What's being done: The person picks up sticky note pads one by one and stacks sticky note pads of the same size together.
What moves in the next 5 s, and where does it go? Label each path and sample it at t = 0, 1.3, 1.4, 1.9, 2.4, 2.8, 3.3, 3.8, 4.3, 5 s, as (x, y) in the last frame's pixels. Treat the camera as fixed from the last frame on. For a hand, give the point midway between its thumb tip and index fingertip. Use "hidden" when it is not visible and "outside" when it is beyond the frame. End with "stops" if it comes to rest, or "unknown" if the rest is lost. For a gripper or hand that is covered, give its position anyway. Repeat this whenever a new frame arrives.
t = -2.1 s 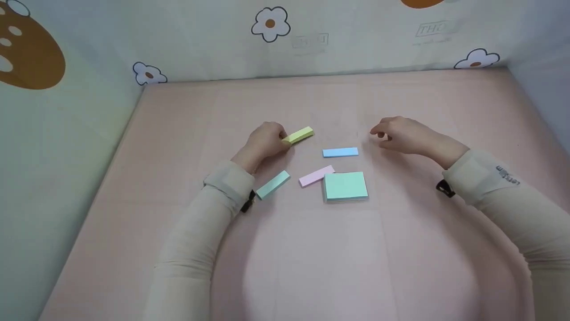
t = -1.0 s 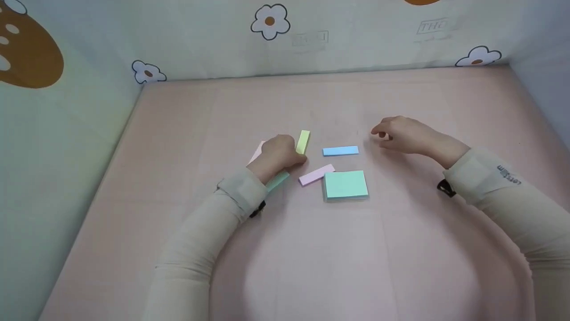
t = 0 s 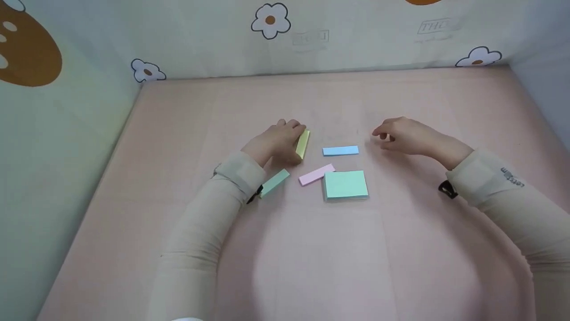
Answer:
narrow yellow sticky note pad: (303, 144) (301, 148) (301, 148) (300, 149) (301, 153) (299, 154) (298, 154) stops
left hand: (299, 145) (301, 150) (300, 150) (298, 149) (295, 153) (292, 158) (291, 160) (283, 157) (271, 160) (271, 164)
right hand: (376, 144) (375, 144) (375, 144) (375, 145) (360, 150) (354, 153) (354, 154) (353, 153) (333, 147) (302, 155)

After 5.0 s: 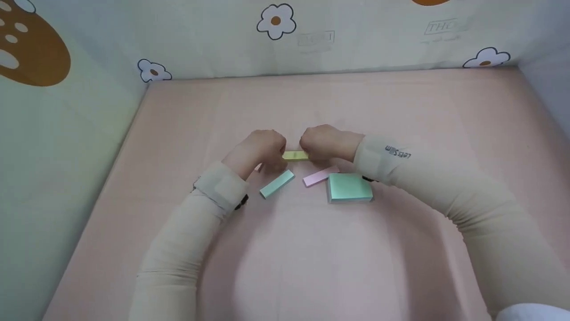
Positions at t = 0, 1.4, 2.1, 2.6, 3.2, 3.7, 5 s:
narrow yellow sticky note pad: (298, 155) (347, 145) (345, 151) stops
left hand: (275, 164) (297, 161) (319, 157) stops
right hand: (307, 156) (356, 149) (352, 153) (365, 151) stops

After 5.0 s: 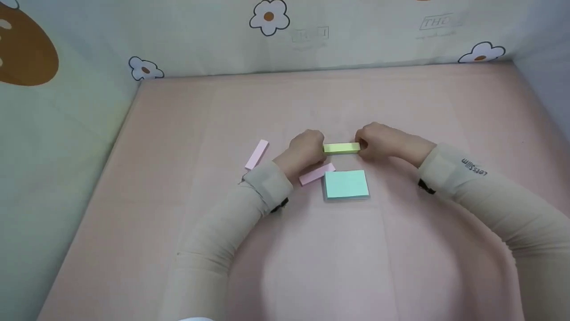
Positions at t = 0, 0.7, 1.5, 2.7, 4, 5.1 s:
narrow pink sticky note pad: (317, 174) (317, 174) (317, 174) (317, 174) (326, 164) (342, 146)
right hand: (358, 152) (357, 151) (358, 152) (349, 149) (337, 159) (353, 148)

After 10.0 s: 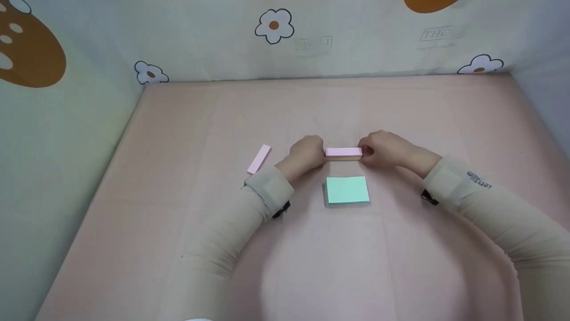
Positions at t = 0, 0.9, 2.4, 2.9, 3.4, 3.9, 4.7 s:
narrow green sticky note pad: hidden hidden (274, 187) (275, 187) (275, 187) (286, 176) (330, 169)
left hand: (319, 162) (316, 165) (291, 161) (261, 196) (263, 199) (272, 188) (315, 171)
right hand: (358, 158) (359, 158) (367, 153) (377, 157) stops

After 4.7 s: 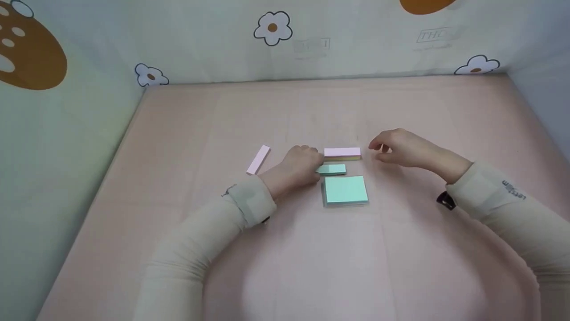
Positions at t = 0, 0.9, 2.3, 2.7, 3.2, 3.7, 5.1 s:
narrow green sticky note pad: (329, 169) (332, 171) (330, 172) (330, 172) (330, 171) (341, 146) (343, 150)
left hand: (314, 171) (317, 175) (282, 164) (280, 165) (281, 164) (292, 166) (318, 165)
right hand: (371, 156) (371, 156) (340, 176) (340, 175) (339, 174) (354, 152) (351, 152)

